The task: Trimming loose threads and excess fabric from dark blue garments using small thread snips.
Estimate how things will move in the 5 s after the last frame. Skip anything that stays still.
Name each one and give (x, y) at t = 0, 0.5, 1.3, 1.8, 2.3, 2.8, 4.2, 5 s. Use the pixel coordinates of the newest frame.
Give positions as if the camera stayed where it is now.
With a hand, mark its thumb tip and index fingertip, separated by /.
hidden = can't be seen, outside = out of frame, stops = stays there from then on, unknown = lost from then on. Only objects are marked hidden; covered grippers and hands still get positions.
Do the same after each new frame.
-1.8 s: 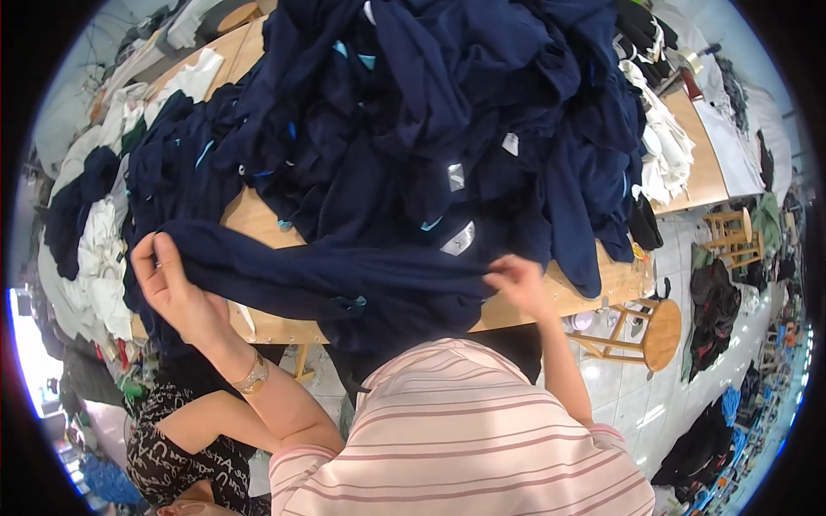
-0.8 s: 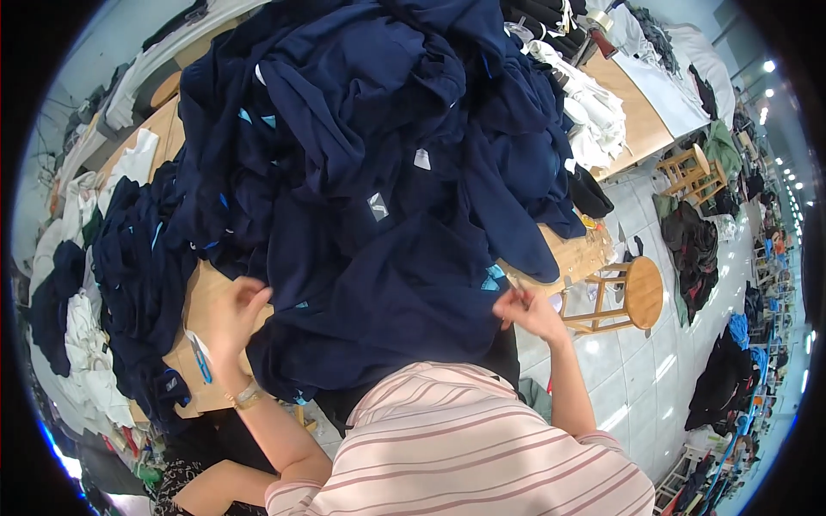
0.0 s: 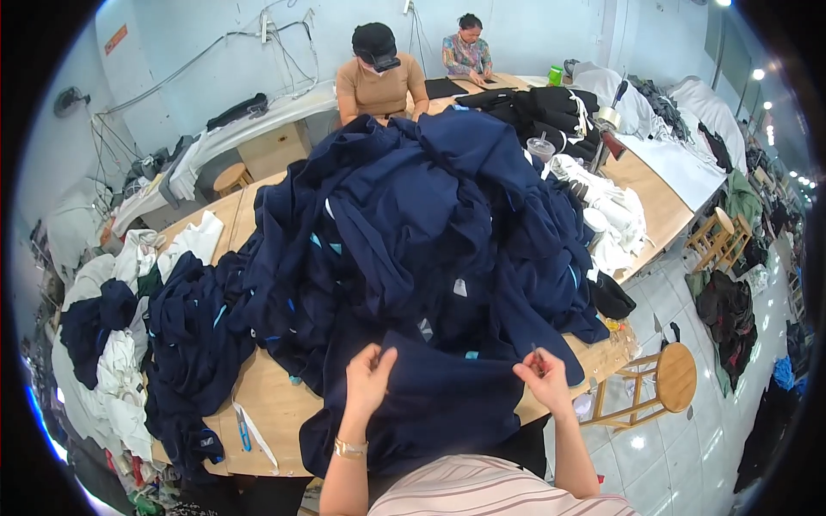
navy garment with light blue trim: (439, 400) (439, 405) (452, 412) (424, 413) (434, 415) (446, 413) (468, 401) (467, 399)
red thread snips: (538, 364) (540, 364) (554, 371) (480, 427) (518, 407) (627, 346) (610, 350) (548, 373)
left hand: (394, 355)/(386, 362) (405, 338)/(405, 330) (452, 371)/(452, 361) (380, 388)/(380, 381) (410, 399)/(396, 390) (376, 426)/(366, 418) (366, 394)/(371, 396) (471, 386)/(461, 385)
right hand: (516, 368)/(527, 372) (518, 372)/(530, 377) (530, 374)/(541, 377) (473, 421)/(479, 416) (500, 398)/(511, 396) (612, 332)/(611, 342) (583, 343)/(576, 346) (530, 368)/(528, 365)

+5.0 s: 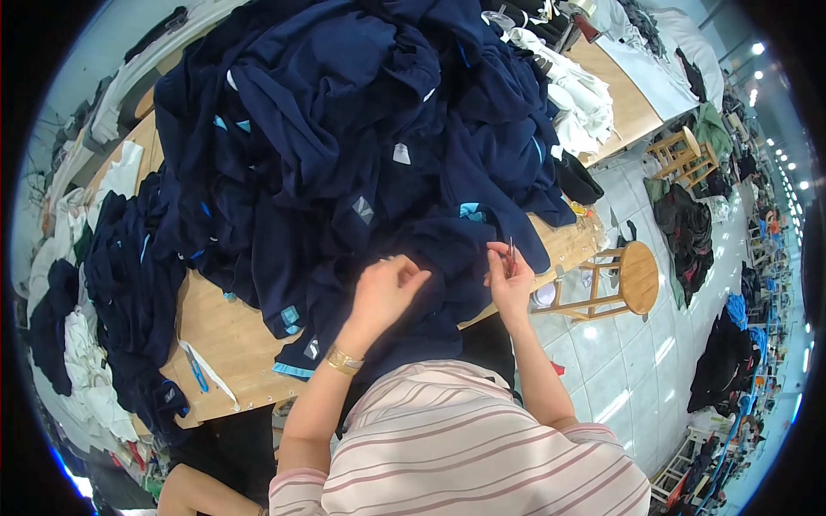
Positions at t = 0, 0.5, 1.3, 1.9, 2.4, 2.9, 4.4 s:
navy garment with light blue trim: (419, 290) (374, 295) (345, 277) (356, 284) (354, 281) (361, 281) (386, 288)
red thread snips: (511, 258) (486, 251) (457, 212) (398, 255) (393, 256) (420, 216) (451, 234)
left hand: (423, 274)/(411, 274) (448, 256)/(442, 263) (307, 248)/(323, 229) (324, 250)/(334, 239) (340, 250)/(344, 243) (324, 241)/(345, 231) (370, 261)/(380, 268)
right hand: (490, 251)/(487, 248) (463, 252)/(472, 249) (421, 221)/(419, 204) (380, 269)/(407, 260) (373, 270)/(404, 258) (388, 238)/(404, 231) (411, 247)/(438, 239)

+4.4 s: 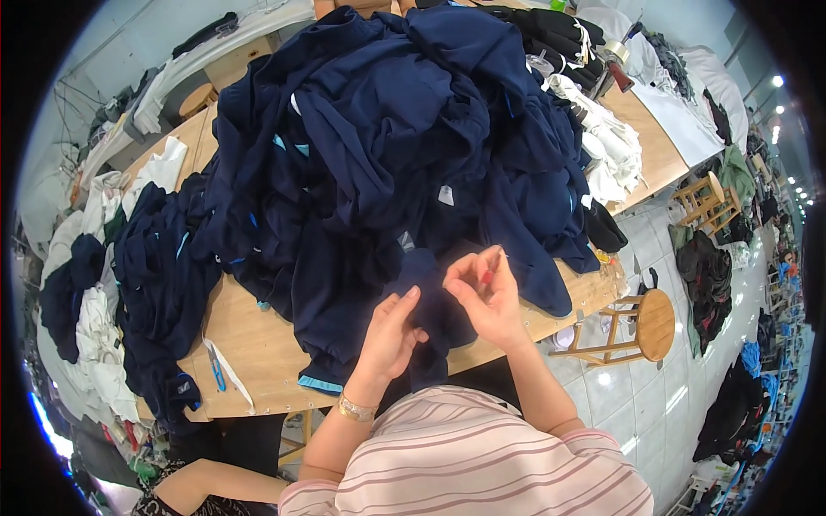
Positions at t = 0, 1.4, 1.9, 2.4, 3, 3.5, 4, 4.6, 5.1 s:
navy garment with light blue trim: (423, 316) (419, 311) (420, 309) (421, 313) (383, 304) (408, 311) (416, 314) (422, 317) (415, 324)
red thread snips: (488, 273) (445, 292) (445, 293) (489, 256) (486, 244) (486, 237) (472, 243) (499, 270) (450, 285)
left hand: (411, 291)/(419, 298) (400, 285)/(425, 289) (396, 282)/(422, 282) (369, 270)/(405, 264) (279, 263)/(342, 252) (383, 279)/(362, 278) (411, 265)/(418, 283) (408, 261)/(417, 274) (408, 261)/(417, 276)
right hand: (451, 282)/(475, 277) (434, 305)/(464, 298) (434, 307)/(464, 299) (468, 270)/(473, 272) (452, 266)/(476, 257) (449, 260)/(473, 253) (443, 255)/(463, 255) (458, 276)/(462, 268) (444, 299)/(466, 291)

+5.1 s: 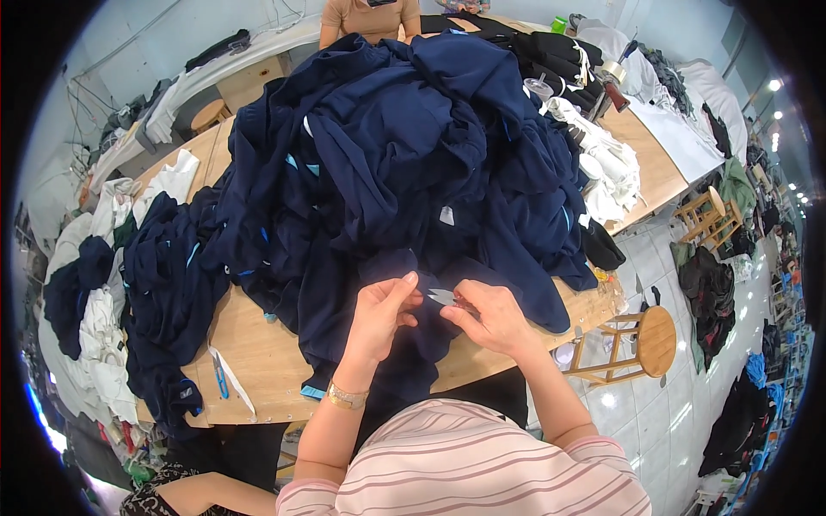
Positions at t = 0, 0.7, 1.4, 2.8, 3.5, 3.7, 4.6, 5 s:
navy garment with light blue trim: (416, 335) (414, 337) (420, 325) (413, 317) (436, 303) (435, 302) (452, 329) (458, 325)
red thread snips: (450, 299) (453, 300) (487, 268) (565, 276) (586, 268) (583, 266) (498, 344) (508, 322)
left hand: (410, 275)/(419, 290) (418, 273)/(421, 295) (402, 264)/(407, 283) (351, 236)/(345, 245) (342, 235)/(337, 246) (344, 233)/(339, 244) (428, 346)/(428, 331) (441, 315)/(434, 310)
right hand: (444, 312)/(465, 305) (448, 311)/(470, 300) (465, 285)/(476, 279) (536, 278)/(555, 280) (553, 261)/(571, 269) (551, 261)/(569, 265) (465, 350)/(493, 342) (476, 328)/(495, 317)

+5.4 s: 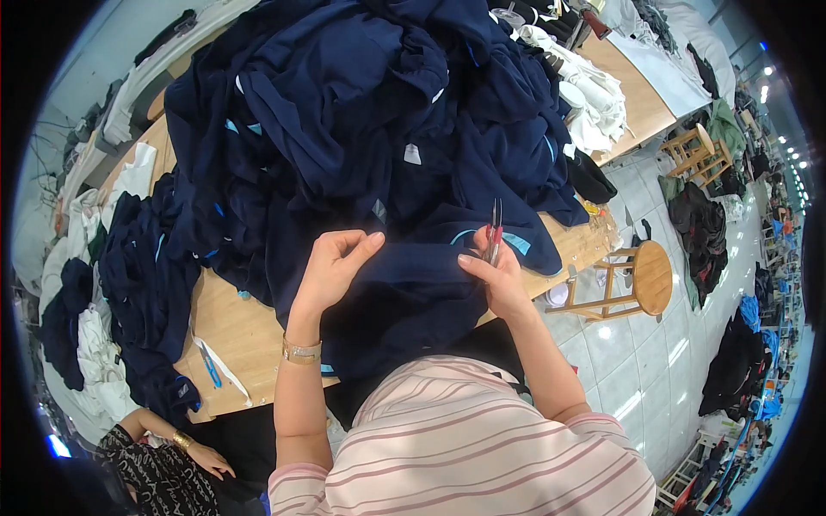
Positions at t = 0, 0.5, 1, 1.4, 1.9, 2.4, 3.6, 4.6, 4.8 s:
navy garment with light blue trim: (413, 284) (428, 283) (416, 292) (420, 290) (413, 291) (417, 302) (408, 310) (405, 314) (411, 310)
red thread snips: (494, 235) (480, 231) (467, 245) (479, 252) (445, 265) (460, 255) (424, 306) (448, 289) (453, 295)
left hand: (380, 237)/(358, 263) (426, 284)/(422, 231) (422, 283)/(409, 271) (406, 295)/(393, 275) (414, 307)/(398, 281) (410, 311)/(401, 298) (392, 307)/(388, 307) (380, 308)/(383, 298) (397, 313)/(398, 302)
right hand: (459, 259)/(485, 250) (458, 245)/(465, 235) (442, 269)/(461, 249) (453, 271)/(471, 257) (418, 289)/(435, 270) (427, 285)/(448, 274) (421, 318)/(446, 303) (431, 319)/(447, 294) (437, 322)/(450, 297)

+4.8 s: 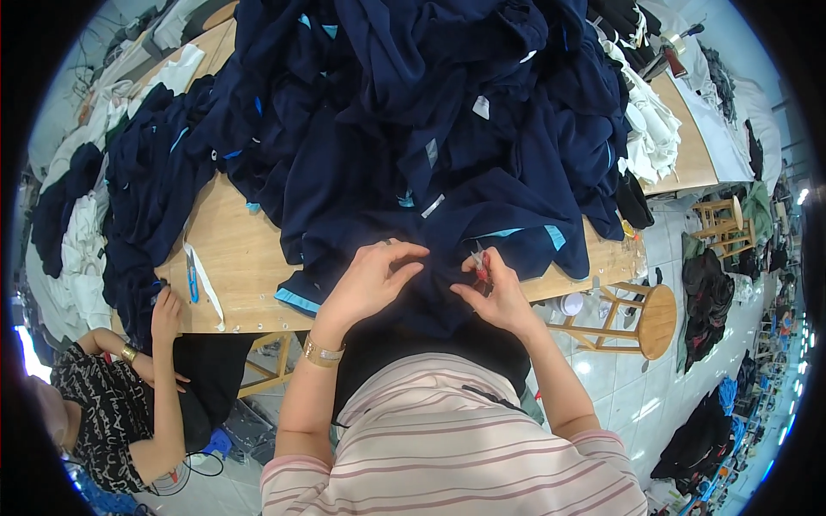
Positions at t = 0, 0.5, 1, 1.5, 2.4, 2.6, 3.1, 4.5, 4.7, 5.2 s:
navy garment with light blue trim: (432, 268) (440, 269) (434, 276) (435, 275) (423, 261) (426, 258) (427, 256) (417, 258) stops
red thread snips: (480, 266) (478, 255) (460, 264) (461, 266) (500, 217) (507, 205) (487, 228) (465, 253) (499, 239) (447, 269)
left hand: (418, 266)/(421, 255) (425, 262)/(422, 258) (427, 259)/(423, 254) (428, 256)/(425, 251) (429, 276)/(420, 283) (443, 300)/(437, 284) (409, 278)/(408, 253) (415, 287)/(406, 273) (415, 312)/(402, 305) (407, 286)/(404, 286)
right hand: (455, 289)/(476, 267) (470, 272)/(491, 265) (458, 278)/(485, 268) (459, 278)/(487, 267) (467, 238)/(485, 222) (472, 221)/(491, 214) (454, 246)/(477, 239) (434, 275)/(448, 268) (463, 260)/(483, 260) (423, 304)/(438, 278)

